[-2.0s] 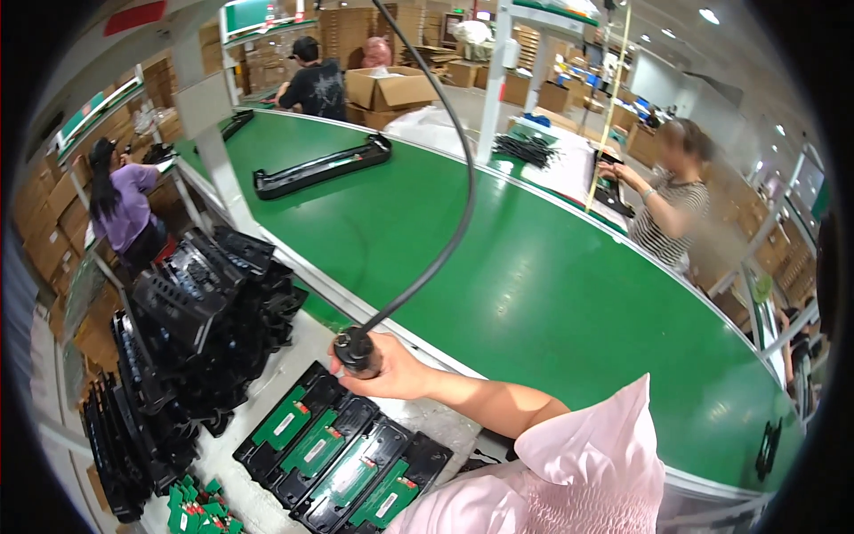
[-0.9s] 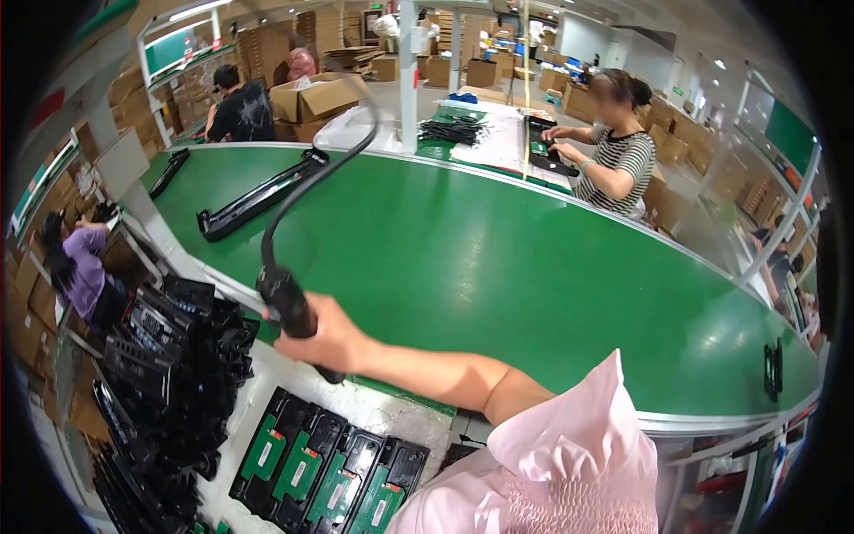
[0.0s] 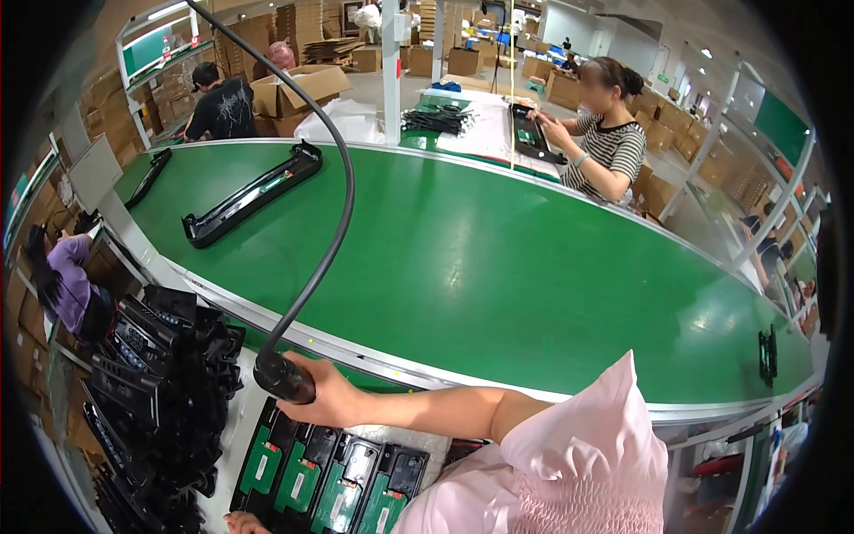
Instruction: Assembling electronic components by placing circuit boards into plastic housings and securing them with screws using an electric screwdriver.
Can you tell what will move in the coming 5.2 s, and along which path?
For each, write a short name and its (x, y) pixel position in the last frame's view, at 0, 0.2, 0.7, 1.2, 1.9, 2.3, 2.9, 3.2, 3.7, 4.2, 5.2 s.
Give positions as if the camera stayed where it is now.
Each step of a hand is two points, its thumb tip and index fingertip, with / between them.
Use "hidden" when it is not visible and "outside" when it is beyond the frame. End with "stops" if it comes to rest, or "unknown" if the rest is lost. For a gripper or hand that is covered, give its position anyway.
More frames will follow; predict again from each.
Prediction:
black electric screwdriver: (288, 380) (294, 370) (307, 302) (302, 446) (322, 458) (338, 481) (241, 424) (198, 407) (195, 411) (192, 418) (224, 509)
handful of small black screws: hidden hidden hidden (310, 527) hidden hidden (318, 493) (300, 516) (286, 515) (287, 517) (290, 523)
left hand: (231, 524)/(229, 528) (248, 523)/(241, 508) (250, 504)/(259, 500) (284, 506)/(286, 491) (274, 503)/(276, 489) (278, 491)/(288, 481) (276, 477)/(314, 456) (279, 502)/(288, 487) (282, 502)/(284, 492) (277, 503)/(277, 493) (267, 509)/(272, 500)
right hand: (284, 402)/(279, 374) (286, 394)/(277, 358) (271, 343)/(259, 293) (297, 499)/(261, 455) (290, 514)/(266, 480) (301, 523)/(276, 498) (232, 433)/(204, 405) (191, 423)/(175, 406) (194, 428)/(180, 415) (199, 441)/(189, 432) (226, 524)/(189, 500)

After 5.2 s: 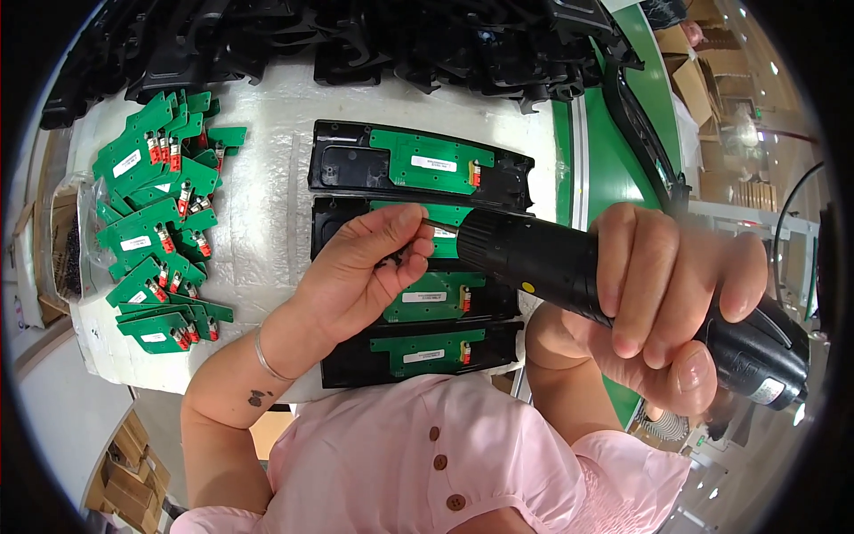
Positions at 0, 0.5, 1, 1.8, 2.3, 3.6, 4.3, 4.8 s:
black electric screwdriver: (634, 291) (600, 164) (586, 148) (636, 298) (623, 182) (635, 329) (629, 139) (620, 118)
handful of small black screws: (392, 258) (415, 265) (408, 255) (405, 261) (425, 281) (412, 273) (409, 263) (399, 255)
left hand: (398, 208)/(420, 213) (424, 218)/(462, 231) (441, 243)/(459, 249) (410, 217)/(433, 218) (439, 244)/(466, 246) (418, 229)/(450, 236) (438, 259)/(454, 259) (429, 248)/(443, 239)
right hand: (680, 366)/(737, 301) (586, 143)/(609, 99) (550, 129)/(567, 91) (675, 370)/(732, 307) (605, 158)/(625, 123) (660, 390)/(719, 336) (611, 113)/(622, 99) (592, 98)/(597, 89)

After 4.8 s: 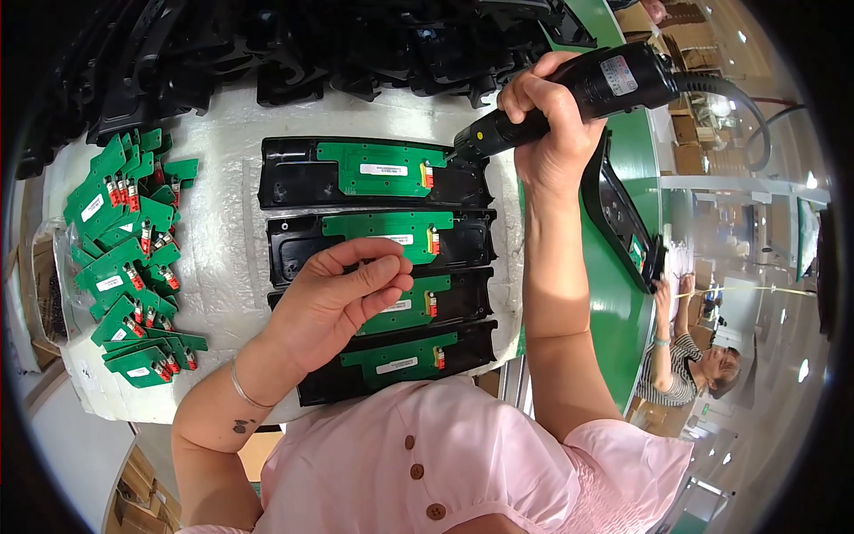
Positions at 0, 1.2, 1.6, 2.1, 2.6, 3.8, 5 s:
black electric screwdriver: (567, 99) (618, 367) (609, 363) (549, 77) (519, 60) (490, 44) (574, 280)
handful of small black screws: (352, 270) (364, 286) (361, 289) (373, 290) hidden (361, 269) (327, 256)
left hand: (381, 259)/(395, 248) (364, 243)/(382, 240) (359, 244)/(382, 247) (386, 250)/(413, 253) (376, 248)/(395, 237) (365, 228)/(396, 227) (318, 204)/(343, 203)
right hand: (534, 82)/(539, 71) (627, 430)/(702, 376) (621, 427)/(693, 372) (513, 50)/(522, 35) (472, 50)/(478, 39) (435, 41)/(441, 10) (657, 362)/(760, 263)

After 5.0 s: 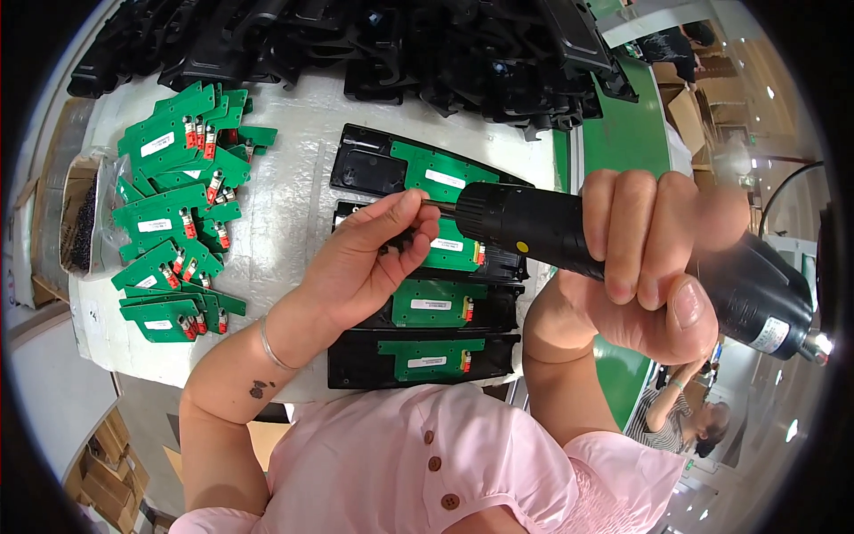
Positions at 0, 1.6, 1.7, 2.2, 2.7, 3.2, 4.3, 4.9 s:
black electric screwdriver: (638, 251) (634, 213) (632, 229) (575, 124) (554, 95) (628, 188) (557, 144) (599, 155)
handful of small black screws: (398, 242) (392, 231) (395, 235) (428, 261) (408, 247) (401, 243) (430, 282) (426, 281)
left hand: (400, 194)/(421, 198) (391, 182)/(408, 193) (393, 188)/(409, 199) (432, 222)/(461, 227) (440, 240)/(456, 236) (407, 202)/(424, 199) (445, 245)/(470, 245) (444, 231)/(458, 254)
right hand: (682, 310)/(733, 235) (662, 233)/(706, 131) (663, 270)/(710, 176) (540, 104)/(552, 77) (508, 90)/(513, 70) (630, 178)/(637, 123) (509, 131)/(522, 96) (577, 129)/(581, 97)

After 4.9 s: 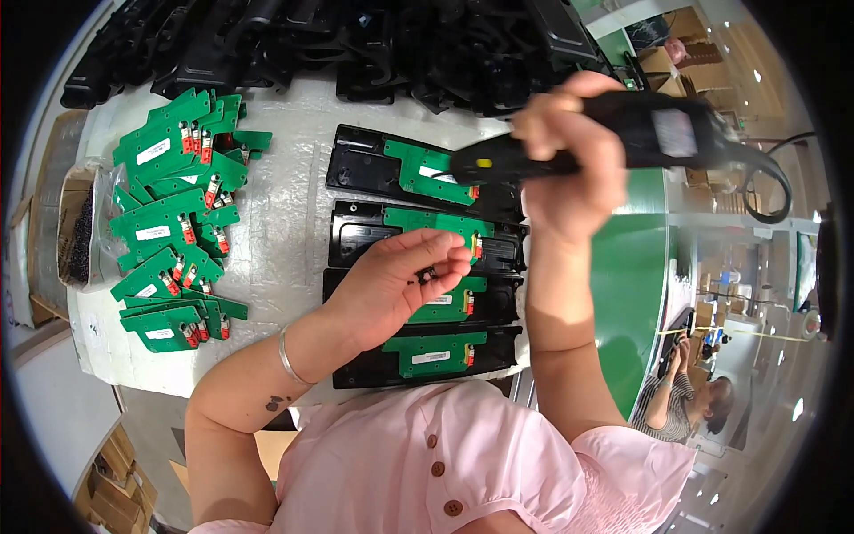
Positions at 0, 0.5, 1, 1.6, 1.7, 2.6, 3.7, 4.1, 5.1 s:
black electric screwdriver: (587, 139) (647, 265) (672, 368) (686, 367) (686, 374) (611, 254) (598, 213) (595, 209) (602, 202)
handful of small black screws: (426, 275) (438, 281) (453, 311) hidden hidden (390, 280) hidden hidden (440, 319)
left hand: (440, 225)/(455, 247) (453, 253)/(475, 248) (475, 277)/(485, 273) (432, 250)/(444, 250) (427, 246)/(441, 250) (394, 244)/(414, 243) (411, 237)/(428, 225) (421, 249)/(436, 239) (453, 283)/(473, 290)
right hand: (564, 115)/(565, 84) (654, 249)/(657, 227) (680, 396)/(720, 345) (644, 382)/(694, 345) (644, 388)/(693, 352) (579, 253)/(595, 224) (565, 197)/(574, 171) (544, 196)/(556, 177) (574, 179)/(587, 151)

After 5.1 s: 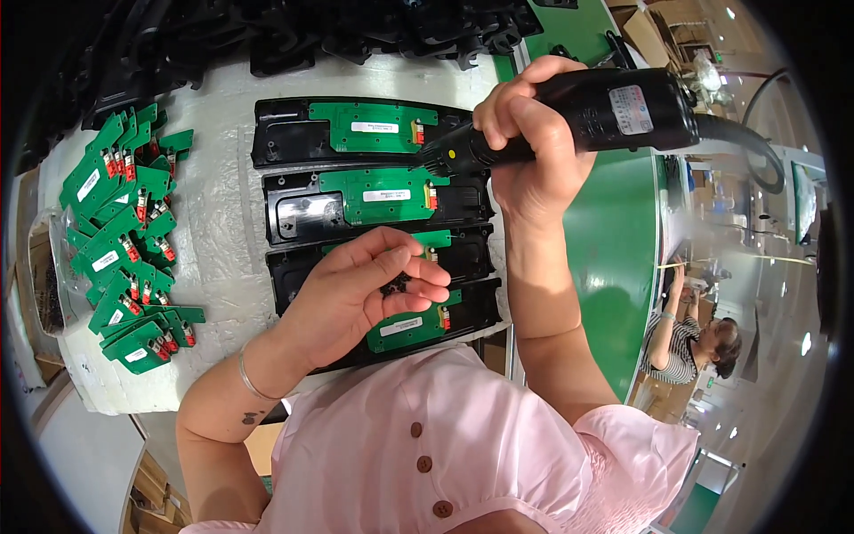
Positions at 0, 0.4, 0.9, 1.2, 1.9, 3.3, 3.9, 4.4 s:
black electric screwdriver: (560, 123) (545, 102) (589, 162) (609, 329) (578, 207) (619, 347) (600, 337) (601, 161)
handful of small black screws: (394, 286) (383, 279) (369, 275) (373, 280) (400, 298) (392, 292) (390, 287) (414, 315)
left hand: (401, 244)/(427, 248) (392, 241)/(412, 248) (372, 232)/(387, 235) (369, 235)/(387, 243) (412, 261)/(431, 262) (387, 250)/(405, 256) (392, 244)/(421, 258) (425, 284)/(448, 286)
right hand: (519, 100)/(530, 66) (494, 96)/(498, 66) (542, 151)/(558, 109) (634, 412)/(698, 358) (543, 190)/(556, 145) (629, 409)/(680, 362) (616, 400)/(664, 359) (572, 137)/(587, 115)

